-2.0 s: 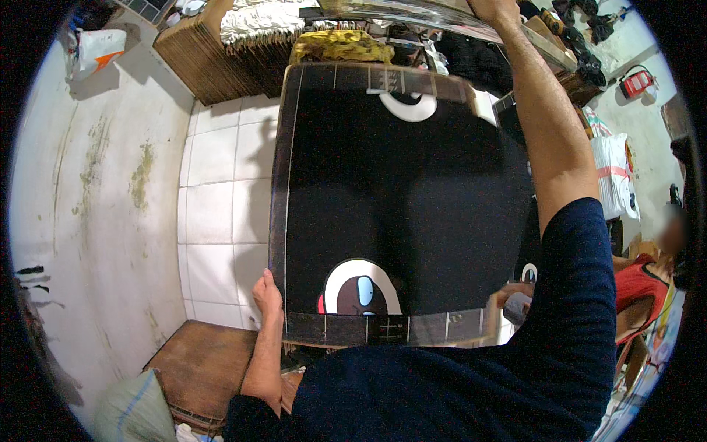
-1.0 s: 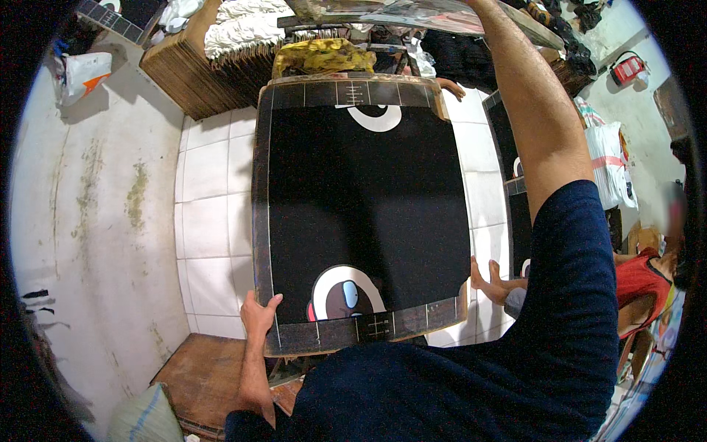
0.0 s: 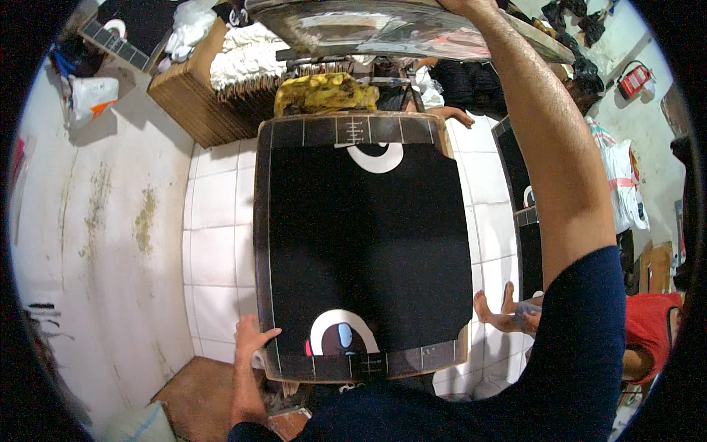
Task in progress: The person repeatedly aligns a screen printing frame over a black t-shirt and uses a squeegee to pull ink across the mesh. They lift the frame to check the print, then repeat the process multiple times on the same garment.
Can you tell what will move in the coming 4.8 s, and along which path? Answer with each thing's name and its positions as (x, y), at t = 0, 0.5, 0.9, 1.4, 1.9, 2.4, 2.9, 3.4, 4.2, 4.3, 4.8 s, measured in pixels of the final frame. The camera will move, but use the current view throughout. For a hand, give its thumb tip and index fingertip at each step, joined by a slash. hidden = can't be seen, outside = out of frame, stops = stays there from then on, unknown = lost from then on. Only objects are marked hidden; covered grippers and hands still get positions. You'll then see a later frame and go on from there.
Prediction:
hinged screen printing frame: (392, 31) (381, 14) (398, 26) (404, 28) (428, 38) (415, 36) (398, 38) (399, 65) (398, 121) (399, 144) (384, 153)
small reddish-brown squeegee: hidden hidden hidden hidden hidden hidden hidden hidden (428, 123) (412, 181) (390, 139)
left hand: (279, 327)/(254, 314) (376, 145)/(356, 119) (384, 145)/(364, 122) (386, 145)/(365, 123) (386, 145)/(366, 123) (393, 141)/(377, 121) (449, 196)/(449, 174) (453, 294)/(465, 275) (289, 179)/(305, 158) (276, 192)/(298, 177) (340, 234)/(295, 207)
right hand: outside outside outside (396, 8)/(406, 11) (391, 11)/(402, 15) (423, 7)/(436, 13) (433, 4)/(448, 12) outside/(452, 7) (409, 119)/(427, 109) (398, 175)/(413, 169) (391, 150)/(391, 141)

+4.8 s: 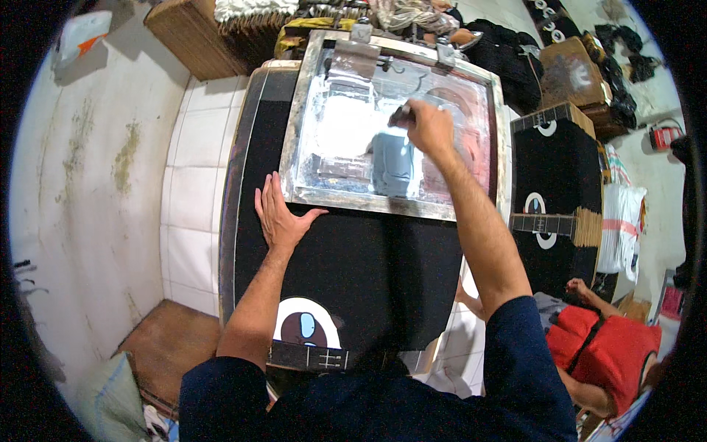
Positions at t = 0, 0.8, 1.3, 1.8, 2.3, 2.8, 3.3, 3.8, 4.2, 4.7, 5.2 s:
hinged screen printing frame: (392, 127) (387, 126) (385, 124) (379, 121) (376, 121) (374, 120) (377, 120) (366, 117) (367, 120) (372, 118) (379, 121)
small reddish-brown squeegee: (404, 114) (398, 111) (400, 183) (399, 195) stops
wide gray squeegee: (356, 59) (356, 59) (356, 59) (351, 57) (339, 102) (343, 81) (341, 136) (350, 119) (354, 106) (355, 59) (355, 60)
right hand: (402, 125)/(404, 115) (404, 117)/(407, 111) (409, 193)/(412, 182) (363, 70)/(365, 35) (364, 107)/(361, 98) (367, 92)/(364, 80) (368, 144)/(360, 131) (368, 130)/(369, 107) (362, 117)/(370, 96) (363, 70)/(367, 50) (407, 217)/(409, 178)

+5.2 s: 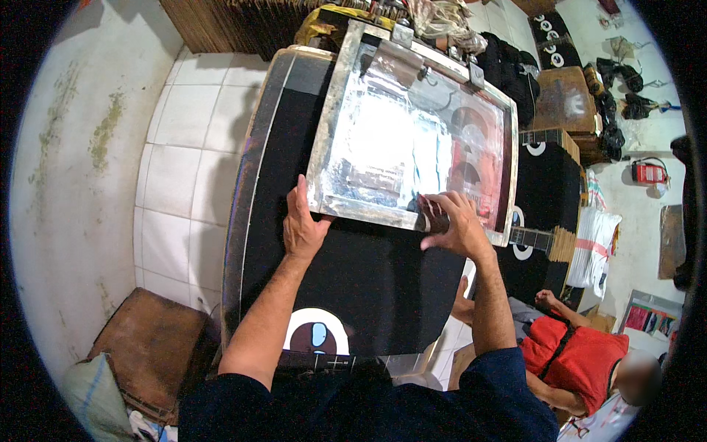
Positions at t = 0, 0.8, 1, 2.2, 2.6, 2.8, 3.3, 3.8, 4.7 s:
hinged screen printing frame: (414, 135) (419, 140) (420, 141) (511, 30) (509, 33) (507, 36) (515, 38) (521, 48) (528, 64)
board with black printed t-shirt: hidden hidden hidden hidden (255, 236) (255, 243) (204, 240) (329, 319) (372, 237)
small reddish-brown squeegee: (433, 212) (433, 106) (432, 142) hidden hidden hidden hidden hidden hidden
left hand: (332, 211)/(298, 174) (323, 206)/(294, 175) (322, 207)/(293, 174) (238, 290)/(244, 290) (240, 322)/(237, 316) (230, 335)/(228, 330) (176, 286)/(173, 286) (416, 394)/(419, 377) (218, 307)/(223, 318)
right hand: (427, 233)/(433, 196) (430, 108)/(432, 93) (427, 150)/(429, 137) (592, 43)/(594, 45) (600, 46)/(595, 37) (599, 41)/(595, 39) (582, 19)/(583, 24) (565, 6)/(572, 15) (585, 40)/(588, 52)

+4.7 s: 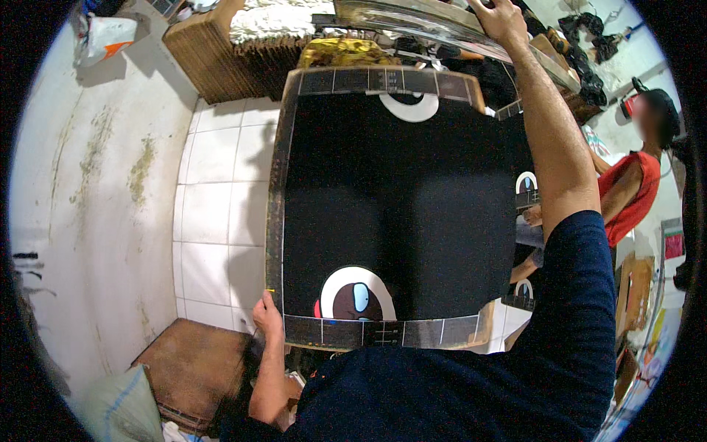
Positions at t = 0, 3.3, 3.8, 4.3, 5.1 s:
hinged screen printing frame: (447, 31) hidden (455, 20) (456, 15) (417, 117)
board with black printed t-shirt: (392, 208) (371, 210) stops
left hand: (264, 292)/(269, 306) (429, 144)/(414, 117) (430, 135)/(414, 110) (430, 141)/(412, 112) (332, 169)/(318, 175)

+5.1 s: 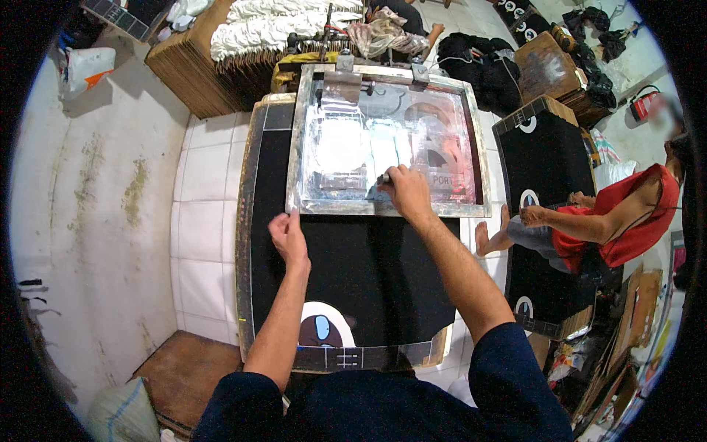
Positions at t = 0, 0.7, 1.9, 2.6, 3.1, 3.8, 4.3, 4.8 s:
hinged screen printing frame: (387, 141) (382, 139) (374, 136) (369, 136) (371, 135) (367, 136) stops
small reddish-brown squeegee: (388, 179) (387, 152) (391, 198) stops
wide gray squeegee: (341, 87) (341, 87) (338, 88) (338, 134) (337, 147) (343, 142) (338, 138) (340, 91)
left hand: (293, 206)/(285, 208) (324, 224)/(285, 192) (327, 224)/(287, 193) (332, 223)/(291, 192) (332, 223)/(289, 192) (326, 218)/(290, 190) (324, 220)/(288, 192) (325, 221)/(283, 193)
right hand: (384, 185)/(391, 177) (393, 153)/(392, 146) (352, 101)/(356, 75) (356, 139)/(351, 130) (358, 151)/(353, 143) (358, 148)/(354, 128) (353, 144)/(353, 127) (348, 97)/(349, 77)

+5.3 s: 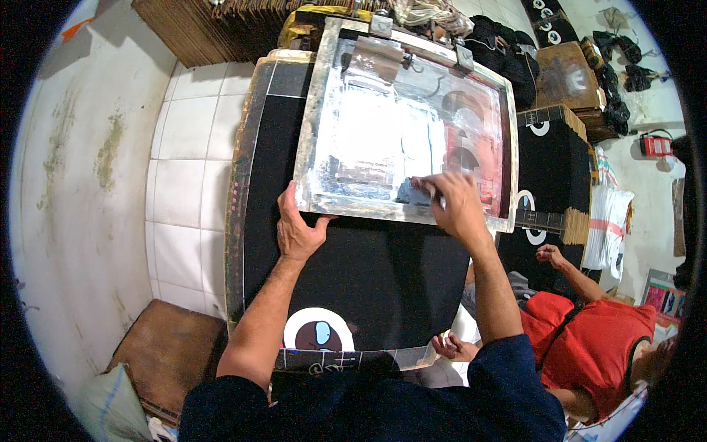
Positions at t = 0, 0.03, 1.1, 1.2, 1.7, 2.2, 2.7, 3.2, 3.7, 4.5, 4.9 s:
hinged screen printing frame: (409, 127) (411, 128) (410, 128) (411, 131) (433, 126) (500, 29) (493, 17) (506, 3) (467, 1) (467, 36) (491, 51)
board with black printed t-shirt: hidden hidden hidden hidden hidden hidden hidden (263, 256) (185, 286) (288, 284) (303, 207)
small reddish-brown squeegee: (428, 188) (428, 178) (421, 152) (428, 154) (477, 176) (583, 37) hidden hidden hidden hidden hidden
left hand: (332, 213)/(291, 181) (331, 213)/(291, 181) (329, 213)/(291, 181) (329, 212)/(292, 180) (351, 181)/(276, 138) (230, 255)/(232, 257) (264, 320)/(258, 311) (250, 342)/(248, 338) (164, 283)/(160, 283) (391, 368)/(394, 358) (186, 290)/(181, 294)
right hand: (426, 201)/(428, 180) (428, 191)/(431, 172) (427, 160)/(426, 146) (433, 168)/(433, 153) (460, 164)/(479, 160) (563, 24)/(575, 23) (591, 21)/(588, 20) (601, 15)/outside outside outside (528, 2)/outside

